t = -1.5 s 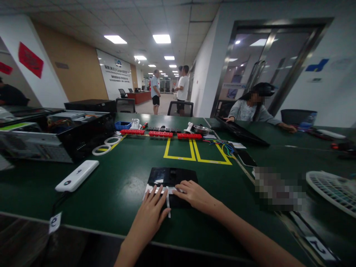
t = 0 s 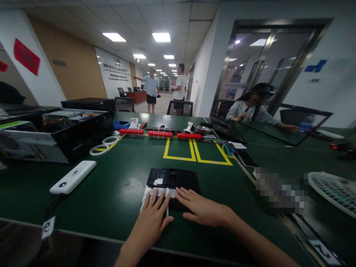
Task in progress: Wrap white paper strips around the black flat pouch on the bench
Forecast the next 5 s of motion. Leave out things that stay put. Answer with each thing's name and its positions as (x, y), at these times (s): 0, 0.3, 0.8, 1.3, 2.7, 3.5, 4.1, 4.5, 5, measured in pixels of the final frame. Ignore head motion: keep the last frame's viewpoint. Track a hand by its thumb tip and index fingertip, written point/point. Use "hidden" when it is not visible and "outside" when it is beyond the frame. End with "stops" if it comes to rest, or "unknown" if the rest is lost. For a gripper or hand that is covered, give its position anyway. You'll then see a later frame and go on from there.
black flat pouch: (173, 188) (173, 188) (172, 188) (195, 174) (219, 169) (195, 172) (174, 195) (177, 189) (177, 189)
white paper strip: (165, 193) (164, 193) (164, 192) (190, 176) hidden (239, 154) (239, 154) (239, 154) (211, 169)
left hand: (170, 216)/(172, 193) (148, 199)/(151, 183) (138, 199)/(142, 191) (139, 200)/(143, 191) (138, 200)/(141, 191) (141, 200)/(144, 191) (160, 214)/(163, 197) (162, 209)/(165, 193) (163, 207)/(165, 191)
right hand: (184, 217)/(174, 194) (184, 200)/(174, 183) (173, 211)/(169, 184) (202, 189)/(196, 166) unknown

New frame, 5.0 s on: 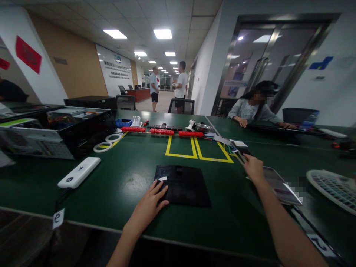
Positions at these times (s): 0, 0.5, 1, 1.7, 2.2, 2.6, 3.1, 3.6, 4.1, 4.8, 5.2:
black flat pouch: (181, 185) (181, 185) (181, 185) (181, 185) (181, 185) (181, 185) (181, 182) (205, 170) (223, 165) stops
white paper strip: (213, 165) (176, 183) (174, 186) (174, 185) (174, 185) (174, 185) (173, 185) (199, 172) (217, 165) (225, 157) (241, 152)
left hand: (167, 201)/(169, 186) (144, 181)/(148, 175) (171, 203)/(178, 189) (169, 197)/(175, 186) (174, 201)/(175, 187) (156, 190)/(159, 179) (139, 194)/(142, 188) stops

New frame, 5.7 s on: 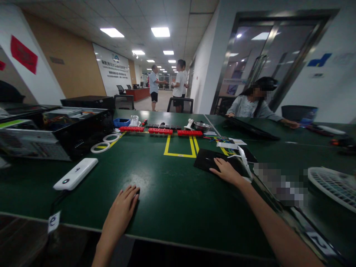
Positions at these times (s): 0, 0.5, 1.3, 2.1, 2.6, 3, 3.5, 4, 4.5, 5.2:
black flat pouch: (217, 164) (192, 176) (177, 182) stops
white paper strip: (240, 151) (240, 151) (240, 151) (236, 149) (192, 175) (165, 187) (166, 186) (166, 184) stops
left hand: (138, 196)/(140, 188) (138, 196)/(140, 188) (162, 199)/(164, 186) (162, 198)/(164, 185) (131, 184)/(132, 175) (168, 206)/(169, 189) (174, 205)/(169, 187) (171, 201)/(168, 186) stops
right hand: (210, 169)/(213, 159) (186, 190)/(186, 171) (176, 190)/(175, 174) (241, 161)/(240, 151) (205, 170)/(196, 168) (180, 195)/(167, 190) (178, 195)/(167, 190) (177, 196)/(167, 191) (178, 196)/(165, 189) (176, 203)/(167, 189)

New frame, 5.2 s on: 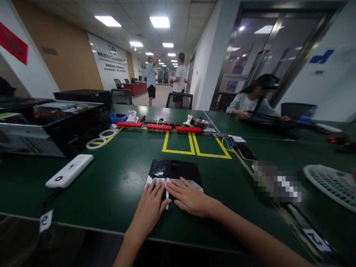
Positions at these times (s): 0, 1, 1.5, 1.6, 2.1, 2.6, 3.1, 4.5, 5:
black flat pouch: (175, 179) (176, 179) (209, 164) (216, 164) (221, 163) (221, 163) (221, 163) (175, 185) (173, 183)
white paper strip: (165, 182) (164, 183) (203, 167) (208, 166) (211, 165) (223, 153) (227, 151) (233, 152) (233, 152)
left hand: (168, 198)/(166, 183) (133, 193)/(136, 185) (132, 193)/(136, 185) (132, 193)/(136, 185) (132, 194)/(136, 185) (133, 193)/(136, 185) (133, 194)/(136, 185) (145, 203)/(146, 185) (146, 201)/(150, 186)
right hand: (174, 203)/(164, 187) (173, 201)/(164, 183) (212, 178)/(202, 165) (218, 177)/(208, 165) (233, 171)/(221, 161) (239, 156)/(235, 155) (226, 159)/(222, 156) (170, 197)/(171, 175) (169, 194)/(169, 173)

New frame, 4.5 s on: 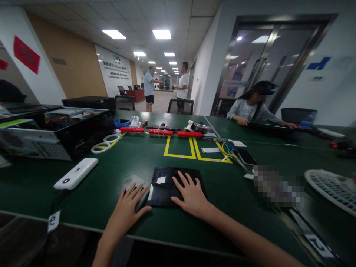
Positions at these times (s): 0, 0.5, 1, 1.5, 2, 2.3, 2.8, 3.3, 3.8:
white paper strip: (230, 156) (230, 156) (229, 156) (229, 156) (199, 162) (161, 190) stops
left hand: (147, 204)/(148, 187) (149, 202)/(152, 188) (148, 202)/(151, 189) (147, 203)/(151, 189) (143, 199)/(148, 188) (141, 196)/(145, 185) (166, 213)/(168, 191) (169, 213)/(170, 193) (168, 210)/(169, 192)
right hand: (172, 198)/(173, 178) (170, 195)/(170, 176) (232, 161)/(234, 150) (236, 161)/(232, 161) (208, 163)/(202, 161) (181, 190)/(174, 188) (175, 197)/(170, 191) (178, 198)/(173, 193) (178, 198)/(171, 193)

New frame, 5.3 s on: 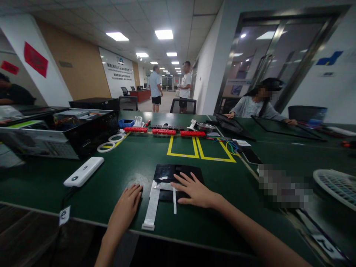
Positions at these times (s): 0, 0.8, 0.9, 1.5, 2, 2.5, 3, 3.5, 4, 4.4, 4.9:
black flat pouch: (179, 184) (225, 170) (225, 170) (228, 171) (225, 169) (196, 177) (181, 185) stops
white paper strip: (170, 187) (217, 170) (217, 169) (233, 146) (233, 156) (233, 156) (233, 156) (232, 157) (214, 152) (187, 178) (176, 182)
left hand: (140, 193)/(144, 187) (141, 194)/(144, 187) (141, 194)/(144, 187) (142, 195)/(144, 187) (144, 196)/(146, 188) (163, 200)/(169, 190) (162, 201)/(168, 190) (163, 198)/(168, 188) (158, 192)/(161, 181) (159, 197)/(163, 185) (178, 209)/(176, 187)
right hand: (179, 203)/(171, 184) (240, 178)/(225, 162) (240, 178)/(224, 163) (252, 155)/(250, 154) (225, 179)/(222, 163) (198, 191)/(195, 170) (182, 193)/(182, 176) (231, 163)/(233, 159) (228, 159)/(221, 155) (199, 179)/(191, 178) (190, 187)/(177, 186)

